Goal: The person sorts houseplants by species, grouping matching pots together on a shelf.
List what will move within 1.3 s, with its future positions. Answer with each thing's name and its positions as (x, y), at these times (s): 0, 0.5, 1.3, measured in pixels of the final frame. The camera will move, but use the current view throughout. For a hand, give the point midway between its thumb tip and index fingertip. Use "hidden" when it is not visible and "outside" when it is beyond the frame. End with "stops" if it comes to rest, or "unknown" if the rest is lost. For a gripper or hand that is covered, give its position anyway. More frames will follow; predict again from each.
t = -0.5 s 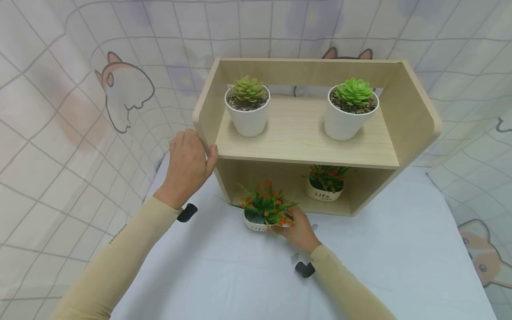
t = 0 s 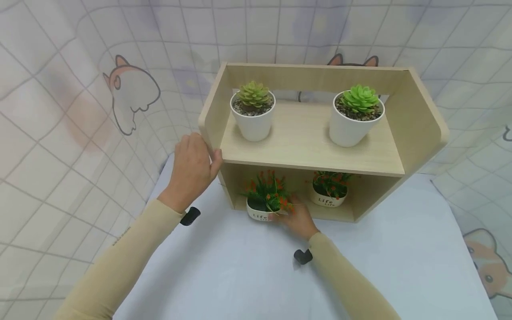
orange-flowered plant in white pot: (265, 204) (263, 194) (263, 181)
right hand: (272, 201) (270, 192) (269, 178)

